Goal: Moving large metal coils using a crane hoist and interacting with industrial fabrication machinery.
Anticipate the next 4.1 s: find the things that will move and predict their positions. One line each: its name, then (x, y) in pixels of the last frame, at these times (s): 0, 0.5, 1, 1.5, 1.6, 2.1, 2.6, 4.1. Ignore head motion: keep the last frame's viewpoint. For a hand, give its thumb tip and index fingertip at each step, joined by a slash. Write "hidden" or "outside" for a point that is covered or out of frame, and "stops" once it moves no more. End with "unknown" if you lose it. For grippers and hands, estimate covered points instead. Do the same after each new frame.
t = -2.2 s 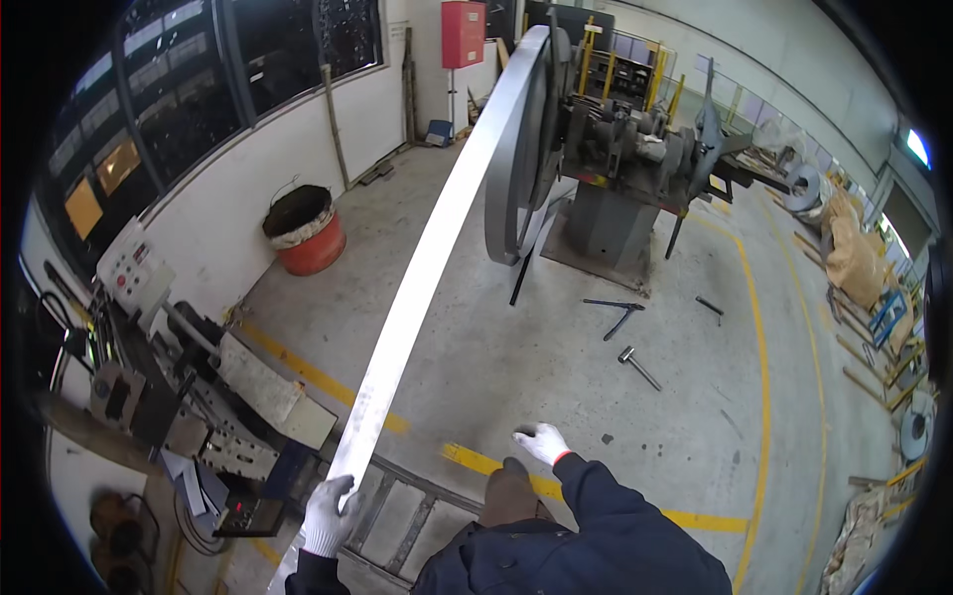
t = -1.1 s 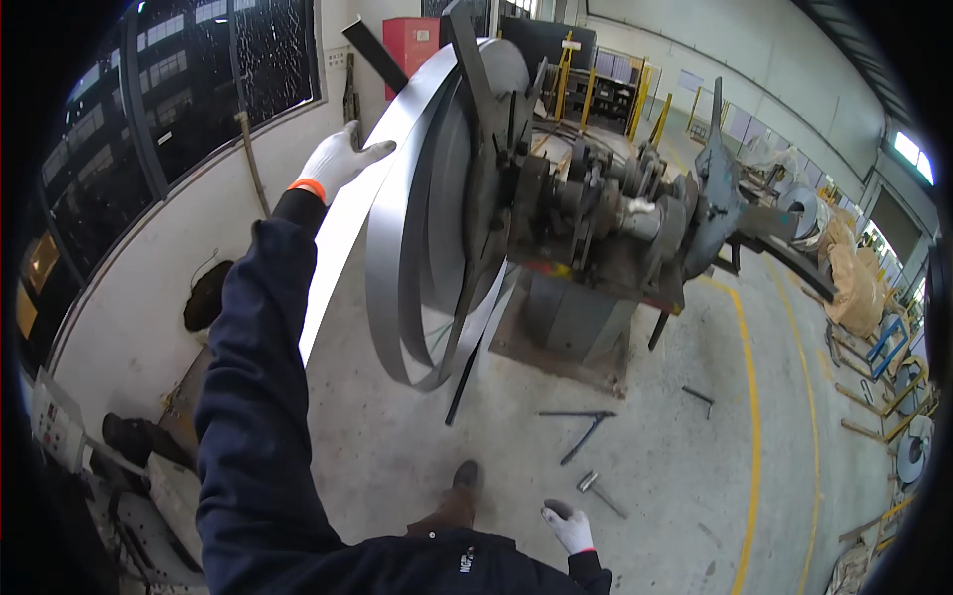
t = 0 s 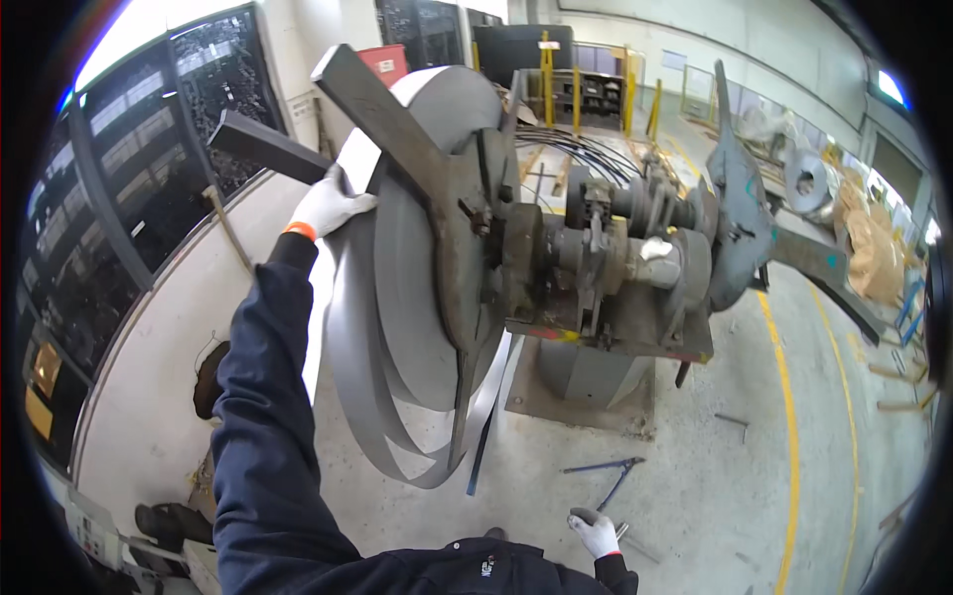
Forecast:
left hand: (369, 199)/(335, 166) (344, 187)/(325, 155) unknown
right hand: (574, 521)/(575, 515) (576, 552)/(578, 549) outside outside outside unknown

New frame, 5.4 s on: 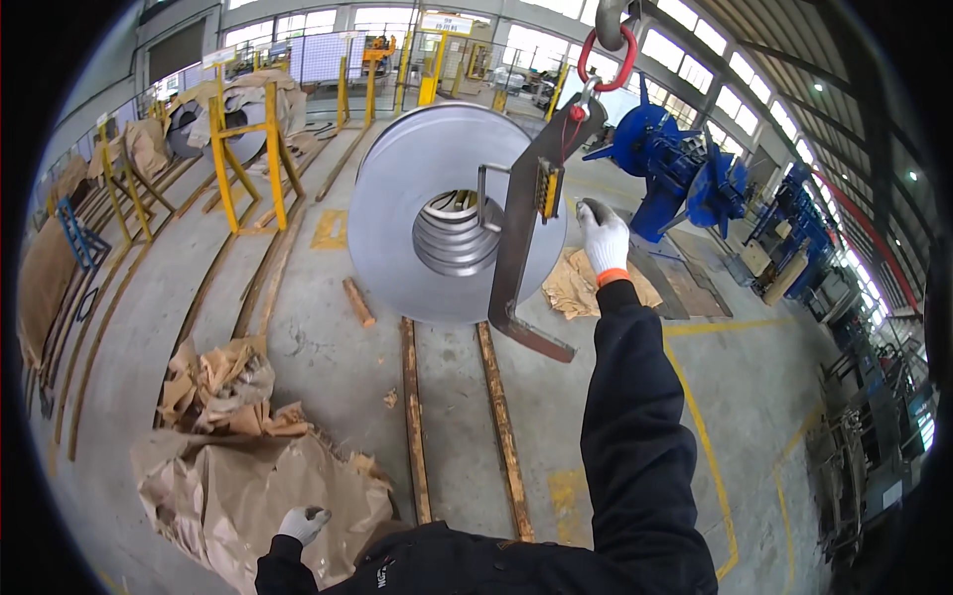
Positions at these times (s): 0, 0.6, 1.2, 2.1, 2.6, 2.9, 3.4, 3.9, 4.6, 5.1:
yellow crane remote control: (549, 193) (544, 188) (470, 207) (371, 235) (360, 272) (360, 280) (375, 279) (401, 263) (448, 266) (440, 267)
steel C-shaped crane lifting hook: (520, 223) (520, 223) (520, 223) (520, 223) (571, 209) (570, 217) (592, 244) (583, 230) (557, 222) (554, 221)
left hand: (328, 515)/(322, 516) (353, 371)/(347, 372) (431, 231)/(436, 230) (352, 218)/(368, 225) (347, 247)/(356, 256) (350, 255)/(358, 263) (374, 254)/(379, 263) (409, 248)/(409, 251) (460, 270)/(451, 264) (451, 274)/(444, 267)
right hand: (584, 207)/(587, 203) (565, 148)/(567, 154) (491, 145)/(482, 155) (411, 234)/(402, 237) (467, 206)/(489, 194) (460, 217)/(471, 225) (496, 295)/(496, 298) (528, 285)/(528, 291) stops

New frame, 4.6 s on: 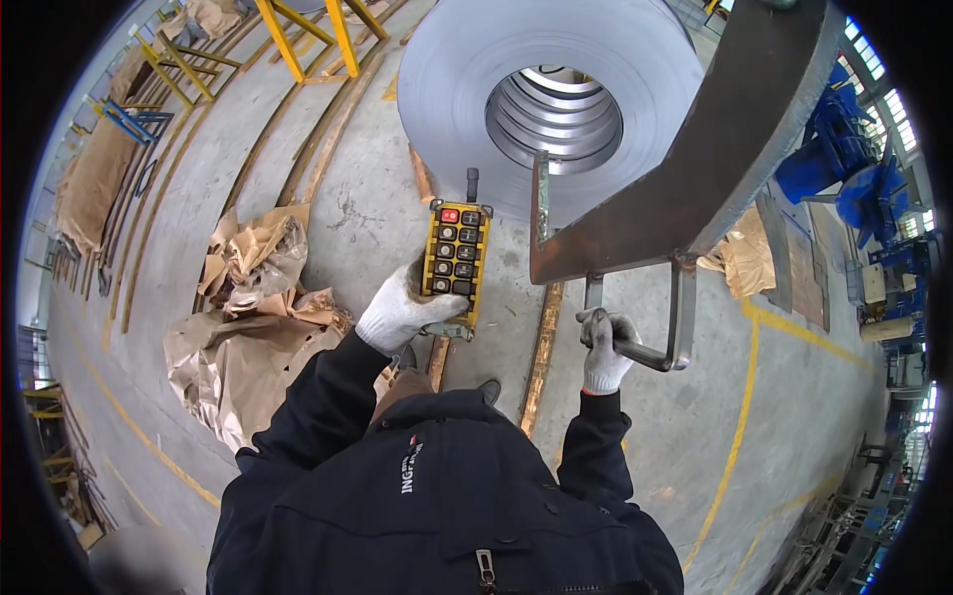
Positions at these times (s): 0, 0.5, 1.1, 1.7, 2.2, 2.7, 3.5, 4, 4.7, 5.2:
yellow crane remote control: (454, 265) (446, 254) (423, 247) (406, 249) (438, 259) (432, 257) (428, 219) (469, 234) (461, 249) (450, 246)
steel C-shaped crane lifting hook: (700, 186) (697, 179) (713, 197) (728, 182) (676, 144) (671, 99) (648, 91) (637, 94) (613, 120) (634, 108)
left hand: (460, 301)/(461, 264) (450, 292)/(453, 258) (423, 281)/(431, 235) (401, 282)/(416, 251) (439, 289)/(444, 265) (435, 284)/(439, 262) (434, 237)/(433, 223) (481, 250)/(470, 236) (471, 263)/(461, 248) (455, 258)/(441, 242)
right hand: (602, 313)/(598, 326) (593, 308)/(590, 323) (591, 298)/(586, 308) (600, 289)/(592, 301) (591, 244)/(587, 256) (609, 194)/(603, 206) (584, 173)/(581, 181) (590, 161)/(589, 165) (606, 153)/(596, 167) (619, 143)/(612, 164)

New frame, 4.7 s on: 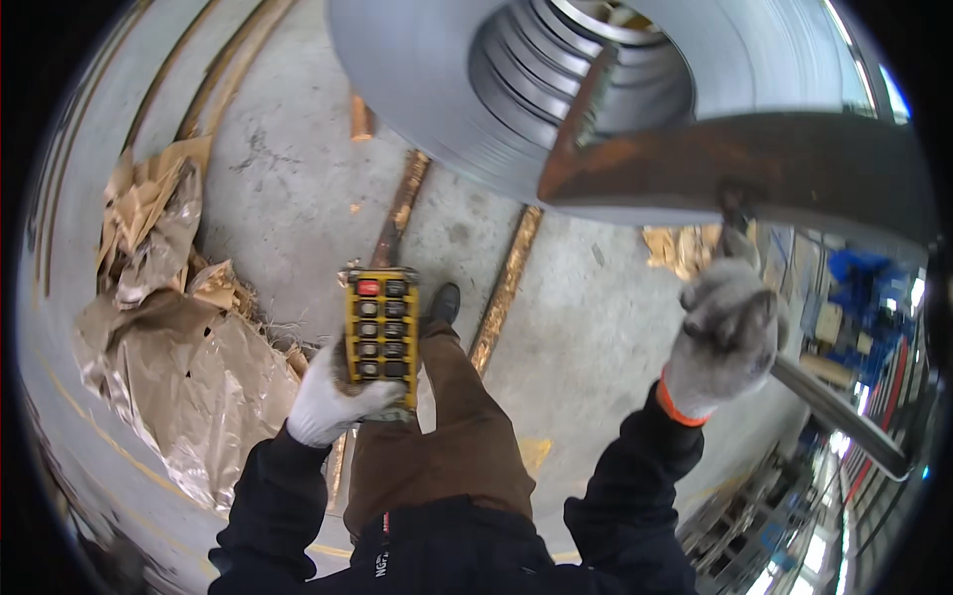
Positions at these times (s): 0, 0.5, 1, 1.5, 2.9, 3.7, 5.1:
yellow crane remote control: (381, 339) (359, 343) (344, 352) (344, 349) (399, 200) (440, 199) (439, 199)
steel C-shaped crane lifting hook: (744, 164) (788, 159) (830, 169) (848, 182) (726, 174) stops
left hand: (399, 389)/(382, 323) (367, 399)/(344, 308) (354, 420)/(343, 309) (352, 408)/(343, 306) (410, 195)/(405, 180) (452, 173)/(446, 169) (441, 225)/(439, 192)
right hand: (773, 309)/(731, 314) (779, 267)/(744, 295) (759, 262)/(759, 255) (792, 264)/(767, 299) (827, 307)/(775, 341) (835, 292)/(800, 354) (827, 311)/(784, 342)

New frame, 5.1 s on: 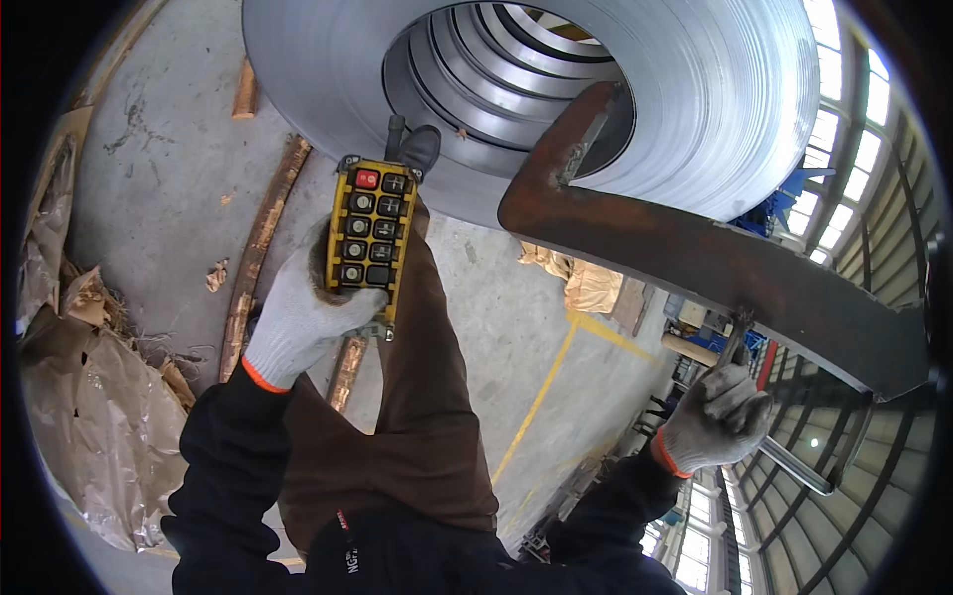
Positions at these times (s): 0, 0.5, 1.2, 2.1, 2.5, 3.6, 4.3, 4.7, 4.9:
yellow crane remote control: (369, 242) (389, 233) (403, 193) (394, 192) (389, 197) (409, 260) (387, 267) (387, 276) (384, 276)
steel C-shaped crane lifting hook: (707, 265) (707, 261) (688, 250) (691, 245) (698, 251) (776, 323) (769, 339) (790, 370) (775, 374)
left hand: (378, 288)/(366, 227) (395, 288)/(371, 216) (427, 198)/(390, 139) (423, 182)/(389, 159) (433, 187)/(394, 170) (453, 212)/(425, 194) (429, 227)/(411, 188) (428, 221)/(411, 194) (427, 224)/(407, 197)
right hand: (773, 402)/(734, 421) (782, 398)/(747, 426) (798, 399)/(767, 433) (804, 400)/(770, 436) (806, 401)/(773, 438) (843, 464)/(812, 491) (821, 486)/(791, 504) (811, 498)/(773, 516) (786, 499)/(752, 513)

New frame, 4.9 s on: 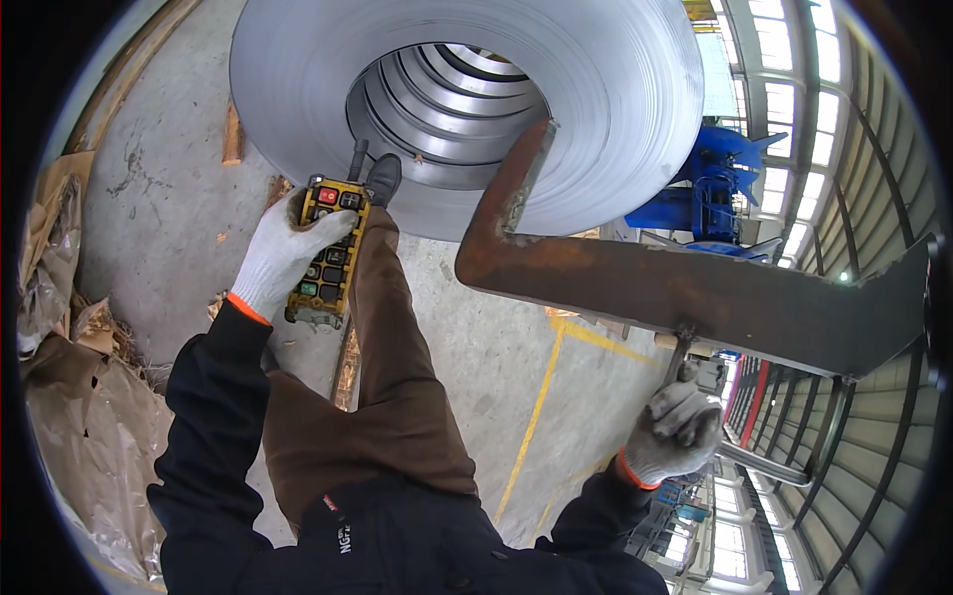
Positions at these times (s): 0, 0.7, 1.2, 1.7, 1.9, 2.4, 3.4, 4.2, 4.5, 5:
yellow crane remote control: (328, 250) (322, 241) (347, 227) (359, 206) (355, 200) (342, 191) (346, 178) (349, 189) (348, 192) (343, 195)
steel C-shaped crane lifting hook: (670, 293) (621, 241) (625, 214) (605, 206) (605, 202) (610, 203) (621, 215) (627, 210) stops
left hand: (346, 213)/(341, 202) (335, 263)/(340, 229) (357, 263)/(346, 218) (363, 244)/(342, 192) (360, 238)/(334, 188) (361, 230)/(350, 180) (343, 191)/(338, 168) (377, 162)/(343, 160) (376, 159)/(347, 160) (364, 174)/(340, 172)
right hand: (721, 415)/(690, 437) (688, 339)/(653, 370) (720, 303)/(695, 340) (738, 299)/(715, 342) (737, 297)/(716, 342) (729, 296)/(704, 342) (745, 285)/(727, 331) (738, 293)/(726, 339) (734, 288)/(721, 334) (756, 291)/(738, 337)

